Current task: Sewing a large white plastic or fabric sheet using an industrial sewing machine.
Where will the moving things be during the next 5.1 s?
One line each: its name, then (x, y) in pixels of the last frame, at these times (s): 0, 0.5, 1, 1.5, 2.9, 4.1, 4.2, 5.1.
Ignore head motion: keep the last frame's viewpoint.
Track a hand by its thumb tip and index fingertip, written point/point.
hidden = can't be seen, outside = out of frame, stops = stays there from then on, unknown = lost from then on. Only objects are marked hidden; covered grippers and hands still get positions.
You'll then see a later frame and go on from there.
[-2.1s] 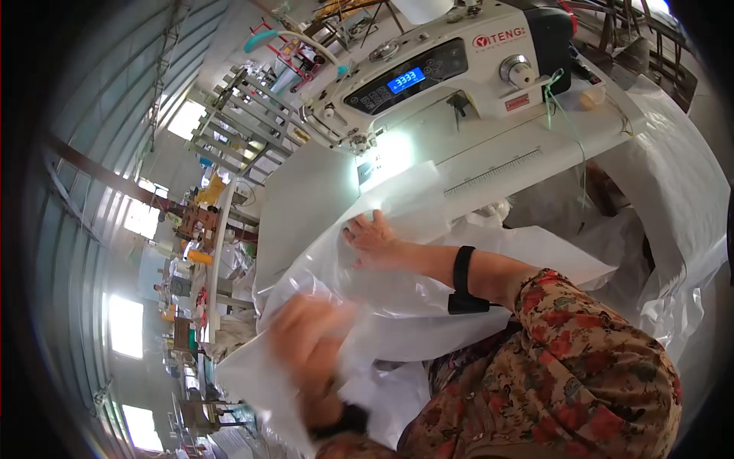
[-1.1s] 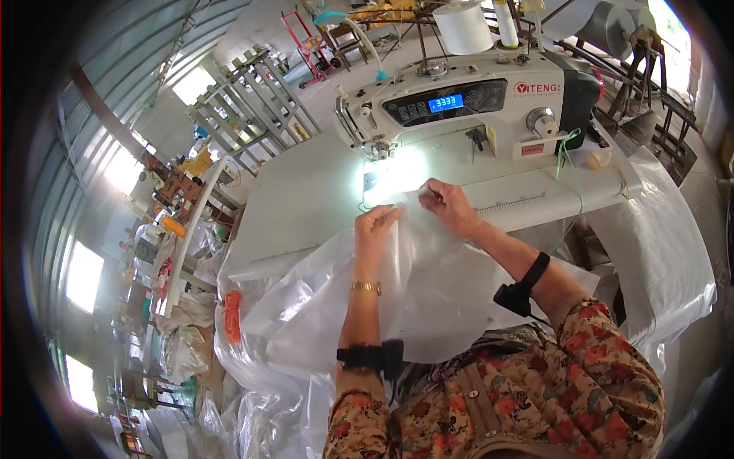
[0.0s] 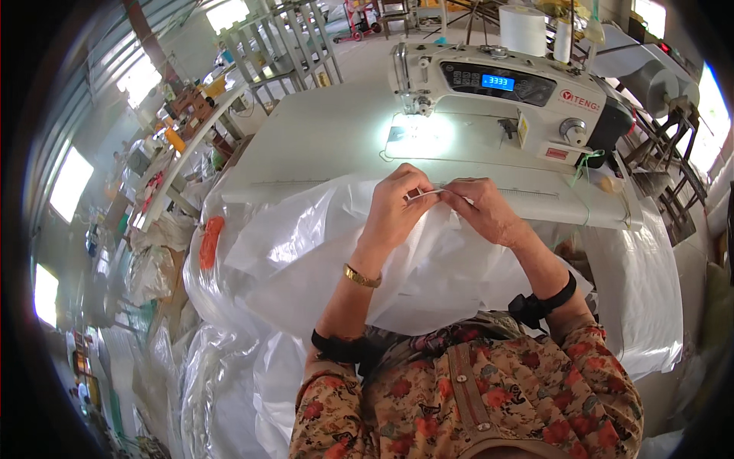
large white plastic sheet: (407, 270) (388, 258) (380, 277) (369, 264) (360, 260) (380, 238) (384, 237) (396, 276)
left hand: (438, 197)/(427, 191) (363, 207)/(358, 204) (418, 183)/(405, 169) (329, 151)/(322, 161) (336, 128)/(323, 143) (310, 123)/(305, 130) (324, 128)/(317, 135) (407, 191)/(403, 198)
right hand: (446, 200)/(450, 198) (462, 182)/(465, 185) (432, 185)/(429, 178) (398, 247)/(391, 233) (365, 238)/(372, 245) (429, 191)/(439, 187) (430, 188)/(438, 170) (457, 273)/(466, 284)

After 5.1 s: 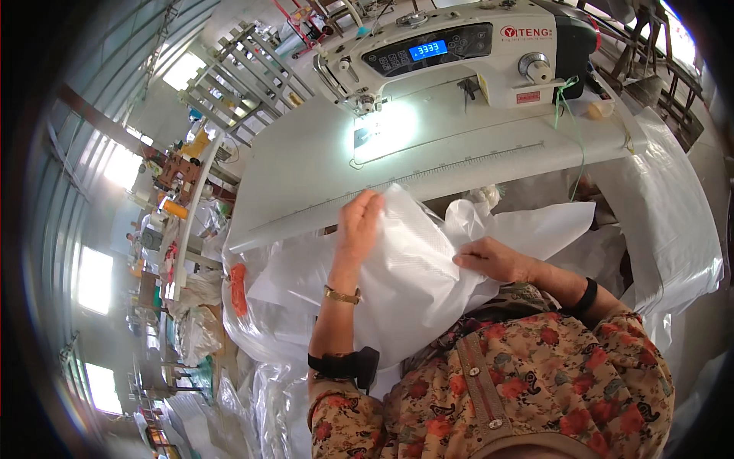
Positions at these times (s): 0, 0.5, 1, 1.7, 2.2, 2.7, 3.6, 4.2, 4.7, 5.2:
large white plastic sheet: (396, 281) (412, 281) (409, 286) (409, 279) (392, 262) (395, 249) (409, 222) (389, 225) (380, 237) (379, 228)
left hand: (380, 196)/(381, 202) (404, 193)/(400, 194) (412, 178)/(403, 195) (401, 179)/(393, 191) (381, 150)/(370, 165) (382, 127)/(384, 147) (389, 136)/(387, 136) (349, 139)/(348, 139) (390, 169)/(381, 153) (391, 165)/(383, 148)
right hand: (457, 260)/(472, 267) (417, 204)/(433, 226) (430, 206)/(423, 181) (443, 227)/(438, 202) (387, 167)/(402, 187) (408, 162)/(395, 128) (397, 145)/(395, 143) (380, 157)/(384, 146) (389, 156)/(388, 141) (391, 154)/(387, 144)

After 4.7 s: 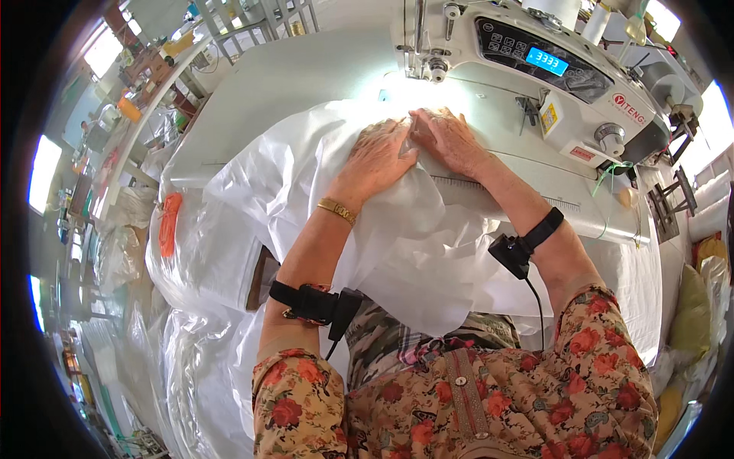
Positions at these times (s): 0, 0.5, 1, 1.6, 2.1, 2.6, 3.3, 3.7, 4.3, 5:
large white plastic sheet: (367, 224) (370, 214) (369, 214) (363, 223) (366, 215) (385, 230) (314, 234) (280, 269) (318, 263) (308, 266)
left hand: (412, 151)/(406, 126) (414, 146)/(409, 121) (412, 132)/(404, 110) (407, 140)/(406, 125) (404, 133)/(405, 114) (400, 245)/(382, 193) (271, 373)/(270, 363) (268, 181)/(253, 177) (158, 293)/(146, 273) (244, 270)/(249, 279)
right hand: (413, 134)/(415, 115) (416, 132)/(412, 118) (419, 108)/(427, 109) (429, 84)/(434, 84) (426, 87)/(431, 87) (453, 158)/(445, 137) (444, 262)/(455, 248) (327, 273)/(335, 277) (340, 361)/(337, 360) (346, 232)/(344, 227)

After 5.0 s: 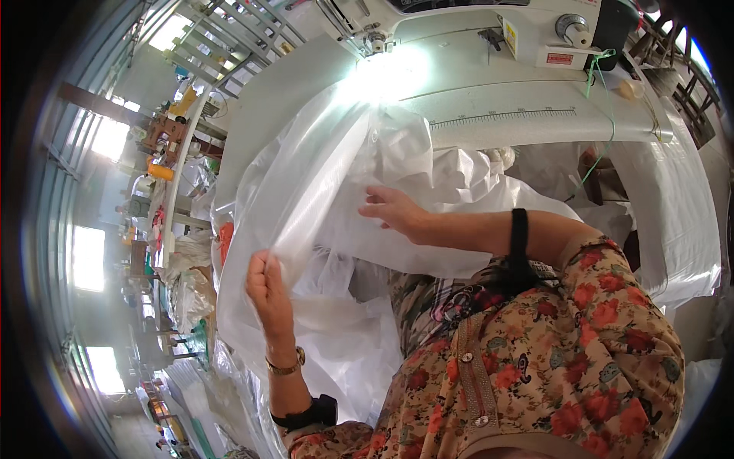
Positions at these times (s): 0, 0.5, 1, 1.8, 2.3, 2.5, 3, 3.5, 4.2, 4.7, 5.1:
large white plastic sheet: (327, 241) (337, 239) (346, 238) (356, 218) (343, 244) (338, 248) (343, 247) (325, 218) (310, 258) (304, 272) (306, 268)
left hand: (273, 256)/(280, 263) (316, 267)/(314, 264) (405, 288)/(406, 284) (323, 265)/(327, 277) (404, 271)/(400, 276) (411, 275)/(409, 275) (386, 273)/(382, 286) (294, 234)/(294, 237) (380, 276)/(380, 272) (383, 274)/(375, 255) (375, 260)/(371, 255)
right hand: (361, 206)/(364, 204) (394, 322)/(403, 320) (428, 325)/(420, 316) (473, 158)/(477, 149) (450, 313)/(457, 304) (434, 328)/(439, 319) (438, 336)/(435, 316) (313, 318)/(289, 283) (384, 213)/(382, 206) (389, 252)/(383, 243) (390, 199)/(390, 187)

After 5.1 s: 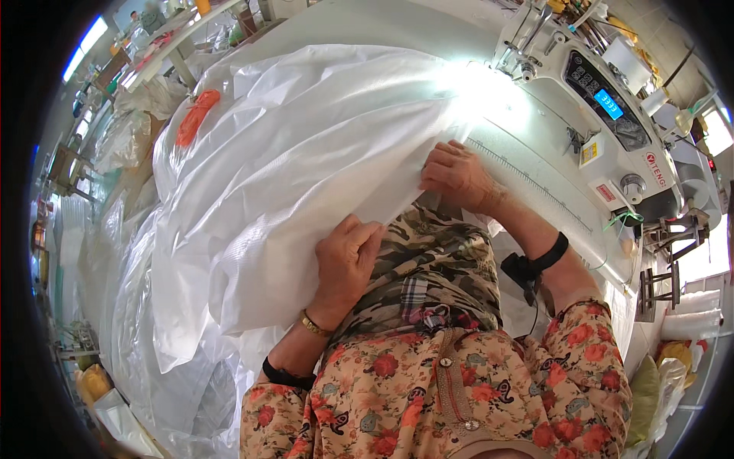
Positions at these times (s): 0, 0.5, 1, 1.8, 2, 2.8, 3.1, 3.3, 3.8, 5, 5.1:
large white plastic sheet: (298, 189) (298, 184) (343, 153) (319, 118) (321, 123) (343, 151) (369, 144) (379, 163) (364, 165) (410, 177) (413, 182)
left hand: (381, 232)/(380, 224) (366, 232)/(373, 224) (407, 252)/(413, 251) (464, 130)/(455, 130) (475, 109)/(469, 112) (293, 253)/(275, 244) (307, 193)/(271, 157) (323, 215)/(310, 171) (351, 226)/(340, 213) (249, 162)/(243, 168) (257, 206)/(246, 207)
right hand: (424, 188)/(433, 178) (451, 144)/(460, 130) (463, 125)/(480, 109) (473, 125)/(481, 112) (476, 130)/(480, 112) (473, 192)/(464, 169) (439, 241)/(424, 234) (468, 272)/(458, 265) (430, 250)/(430, 239) (368, 255)/(366, 262) (384, 279)/(377, 283)

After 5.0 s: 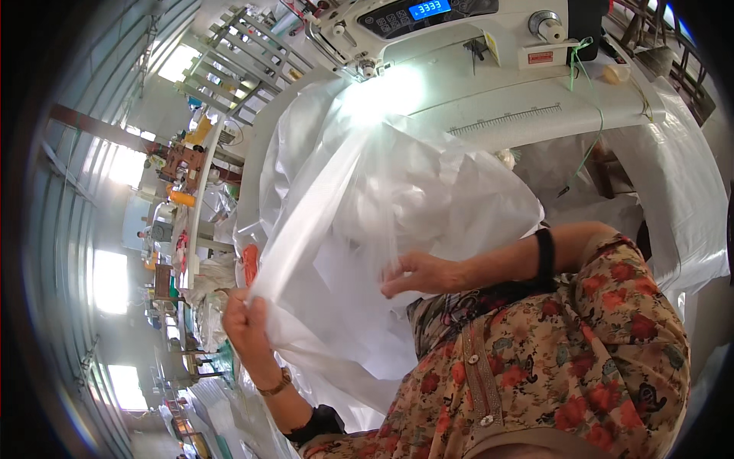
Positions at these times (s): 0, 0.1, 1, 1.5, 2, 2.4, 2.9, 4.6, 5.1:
large white plastic sheet: (361, 224) (362, 227) (385, 230) (383, 251) (370, 271) (338, 293) (335, 312) (335, 323) (341, 314)
left hand: (261, 297)/(264, 300) (284, 312)/(282, 315) (416, 322)/(417, 335) (404, 327)/(404, 334) (393, 345)/(393, 349) (389, 351)/(389, 352) (392, 349)/(396, 342) (391, 346)/(396, 344) (391, 335)/(393, 345)
right hand: (383, 288)/(392, 291) (392, 300)/(399, 304) (446, 352)/(441, 338) (520, 242)/(523, 230) (481, 301)/(480, 284) (417, 353)/(408, 346) (417, 358)/(408, 351) (410, 355)/(400, 351) (415, 360)/(408, 352)

